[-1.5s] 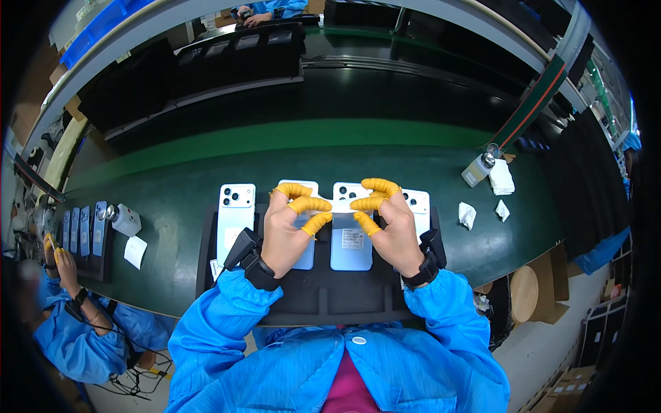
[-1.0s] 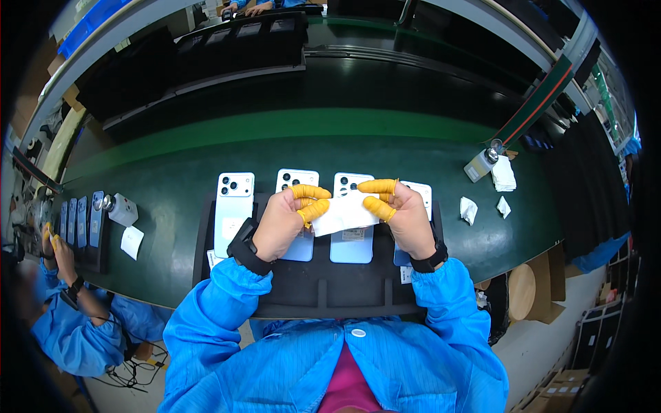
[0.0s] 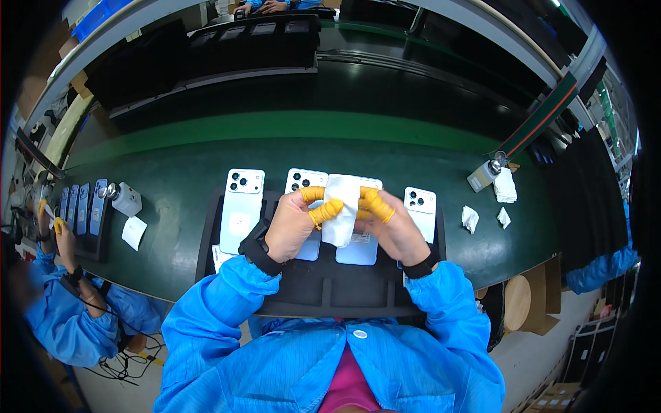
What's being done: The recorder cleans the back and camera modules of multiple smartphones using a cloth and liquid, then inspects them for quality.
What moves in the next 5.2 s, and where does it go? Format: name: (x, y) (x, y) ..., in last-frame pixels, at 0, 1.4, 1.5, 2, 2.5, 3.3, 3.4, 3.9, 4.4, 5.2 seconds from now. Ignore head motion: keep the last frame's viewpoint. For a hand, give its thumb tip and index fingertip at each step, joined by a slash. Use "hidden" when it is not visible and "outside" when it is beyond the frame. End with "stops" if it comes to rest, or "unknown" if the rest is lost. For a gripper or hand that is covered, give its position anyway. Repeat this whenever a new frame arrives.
white cleaning cloth: (341, 210) (346, 203) (345, 204) (353, 221) (352, 226) (338, 206) (337, 207) (344, 215) (341, 218) (505, 179)
left hand: (338, 205)/(339, 195) (338, 215)/(337, 194) (337, 212)/(334, 193) (343, 214)/(339, 201) (339, 205)/(341, 199) (329, 196)/(332, 194) (329, 196)/(331, 194) (337, 207)/(338, 194) (340, 209)/(340, 197) (358, 269)/(372, 248)
right hand: (369, 195)/(357, 186) (351, 213)/(353, 194) (351, 212)/(352, 197) (354, 210)/(350, 194) (354, 216)/(351, 193) (344, 232)/(346, 216) (345, 231)/(346, 216) (349, 217)/(348, 201) (346, 226)/(341, 201) (499, 192)/(501, 181)

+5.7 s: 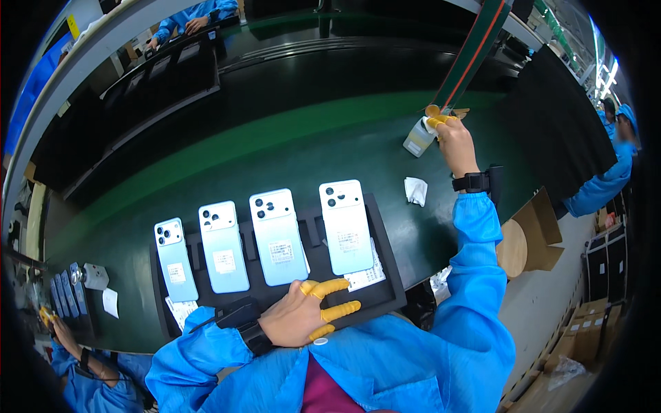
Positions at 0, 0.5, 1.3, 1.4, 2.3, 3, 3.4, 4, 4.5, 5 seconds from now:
white cleaning cloth: (430, 125) (383, 159) (336, 197) (323, 191) (344, 206) (340, 197) (325, 203) (327, 207) (327, 205) (368, 189)
left hand: (332, 327)/(355, 306) (328, 287)/(354, 255) (339, 276)/(351, 249) (337, 276)/(352, 246) (325, 281)/(348, 251) (321, 283)/(349, 251) (321, 283)/(344, 257) (322, 281)/(345, 256) (324, 278)/(344, 251) (322, 276)/(352, 246)
right hand: (440, 134)/(437, 129) (399, 163)/(393, 155) (351, 208)/(338, 193) (342, 204)/(329, 190) (361, 219)/(348, 201) (355, 210)/(342, 196) (346, 218)/(334, 203) (346, 223)/(339, 213) (345, 216)/(338, 208) (385, 200)/(379, 196)

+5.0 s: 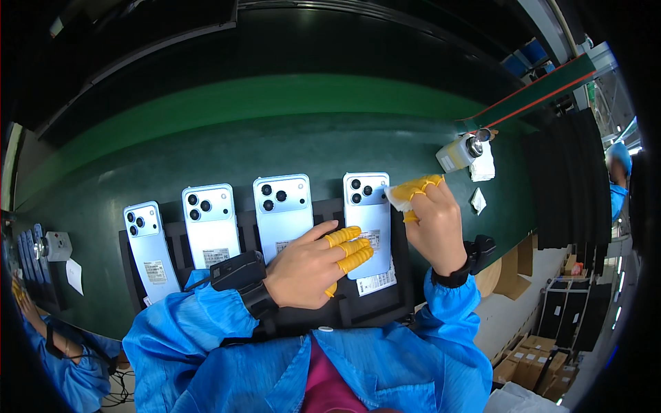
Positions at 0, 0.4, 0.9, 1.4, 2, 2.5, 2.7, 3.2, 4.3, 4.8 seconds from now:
white cleaning cloth: (398, 197) (391, 202) (275, 191) (276, 207) (286, 215) (300, 211) (273, 207) (284, 205) (220, 209) (221, 220)
left hand: (324, 279)/(363, 254) (292, 291)/(326, 260) (270, 281)/(298, 256) (263, 285)/(299, 257) (267, 282)/(297, 256) (269, 280)/(300, 254) (267, 286)/(297, 256) (268, 283)/(299, 255) (233, 293)/(252, 259) (229, 299)/(250, 260)
right hand: (413, 215)/(410, 210) (408, 215)/(405, 210) (294, 206)/(281, 197) (299, 221)/(288, 210) (304, 226)/(297, 218) (315, 224)/(306, 213) (297, 227)/(285, 216) (305, 222)/(294, 210) (243, 222)/(229, 212) (245, 236)/(232, 229)

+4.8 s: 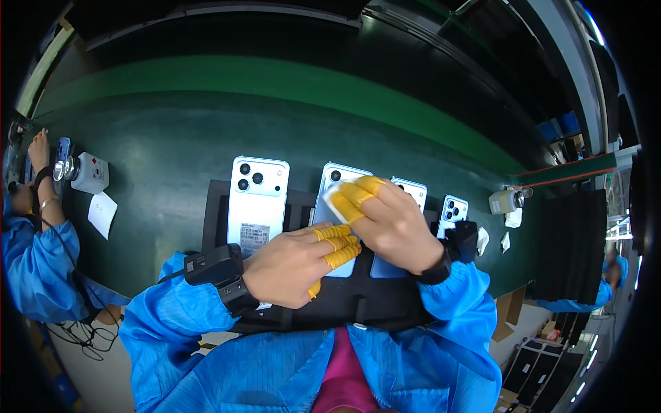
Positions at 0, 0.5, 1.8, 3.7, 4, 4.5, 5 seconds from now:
white cleaning cloth: (336, 202) (357, 187) (373, 183) hidden hidden hidden hidden
light blue smartphone: (256, 210) (256, 210) (256, 210) (316, 325) (322, 336) (233, 258) (208, 262)
light blue smartphone: (451, 219) (451, 219) (451, 219) (467, 299) (466, 300) (485, 235) (489, 223)
left hand: (308, 281)/(344, 247) (323, 280)/(346, 243) (273, 268)/(291, 228) (300, 296)/(288, 238) (305, 315)/(285, 270) (203, 208)/(170, 166) (149, 203)/(208, 204)
right hand: (354, 224)/(349, 213) (373, 207)/(371, 199) (392, 190)/(382, 184) (433, 310)/(503, 266) (431, 310)/(495, 282) (518, 232)/(499, 215) (518, 224)/(491, 207)

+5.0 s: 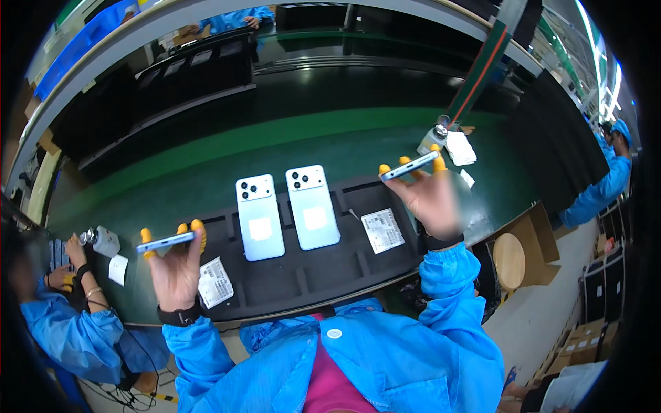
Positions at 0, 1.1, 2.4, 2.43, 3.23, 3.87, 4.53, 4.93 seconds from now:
light blue smartphone: (166, 243) (191, 242) (191, 242) (191, 242) (191, 242) (191, 242) (166, 231) (271, 108)
light blue smartphone: (259, 217) (259, 217) (253, 204) (248, 199) (246, 202) (277, 254) (220, 231) (309, 105)
light blue smartphone: (313, 208) (313, 208) (354, 177) (359, 169) (351, 175) (330, 246) (272, 221) (345, 102)
light blue smartphone: (410, 166) hidden (372, 231) (372, 231) (372, 231) (372, 231) (325, 198) (376, 101)
black foam tray: (294, 250) (294, 250) (294, 250) (294, 250) (294, 250) (294, 250) (246, 221) (319, 105)
left hand: (142, 231)/(174, 225) (227, 210)/(196, 192) (276, 213)/(243, 162) (253, 201)/(226, 160) (220, 183)/(228, 176) (208, 236)/(185, 218) (150, 267)/(143, 260) (253, 120)/(243, 114)
right hand: (437, 149)/(408, 154) (295, 182)/(312, 151) (356, 171)/(369, 130) (370, 159)/(372, 132) (353, 160)/(367, 126) (365, 215)/(378, 190) (361, 200)/(372, 191) (376, 113)/(387, 101)

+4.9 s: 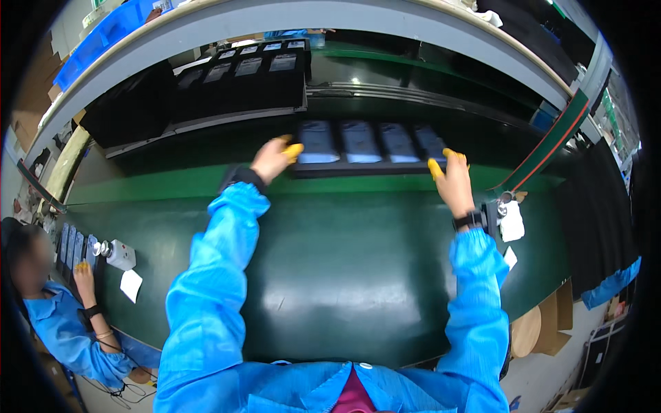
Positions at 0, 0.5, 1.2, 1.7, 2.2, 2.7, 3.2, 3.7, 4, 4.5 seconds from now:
light blue smartphone: (317, 142) (451, 126) (451, 126) (451, 126) (451, 126) (451, 126) hidden hidden hidden hidden
light blue smartphone: (359, 142) (471, 130) (471, 130) (471, 130) (471, 130) (471, 130) hidden hidden hidden hidden
light blue smartphone: (398, 144) (489, 134) (489, 134) (489, 134) (489, 134) (489, 134) hidden hidden hidden hidden
light blue smartphone: (430, 145) (495, 132) (495, 132) (495, 132) (495, 132) hidden hidden hidden hidden hidden
black foam tray: (372, 148) (483, 140) stops
black foam tray with four blue phones: (236, 74) (243, 77) (232, 87) (227, 112) (253, 274) (303, 258) (323, 259) (328, 257) (327, 260) (326, 303)
left hand: (295, 151)/(285, 140) (307, 94)/(300, 81) (228, 116)/(218, 107) (201, 121)/(208, 117) (219, 331)/(228, 318) (163, 271)/(159, 254) (194, 287)/(186, 276) (178, 253)/(185, 251) (190, 232)/(196, 218) (179, 275)/(176, 246)
right hand: (432, 167)/(445, 156) (424, 275)/(430, 256) (426, 273)/(431, 253) (426, 270)/(431, 252) (427, 255)/(432, 238) (442, 258)/(440, 243) (442, 262)/(450, 241) (443, 240)/(448, 226) (446, 232)/(446, 214) (469, 275)/(467, 249)

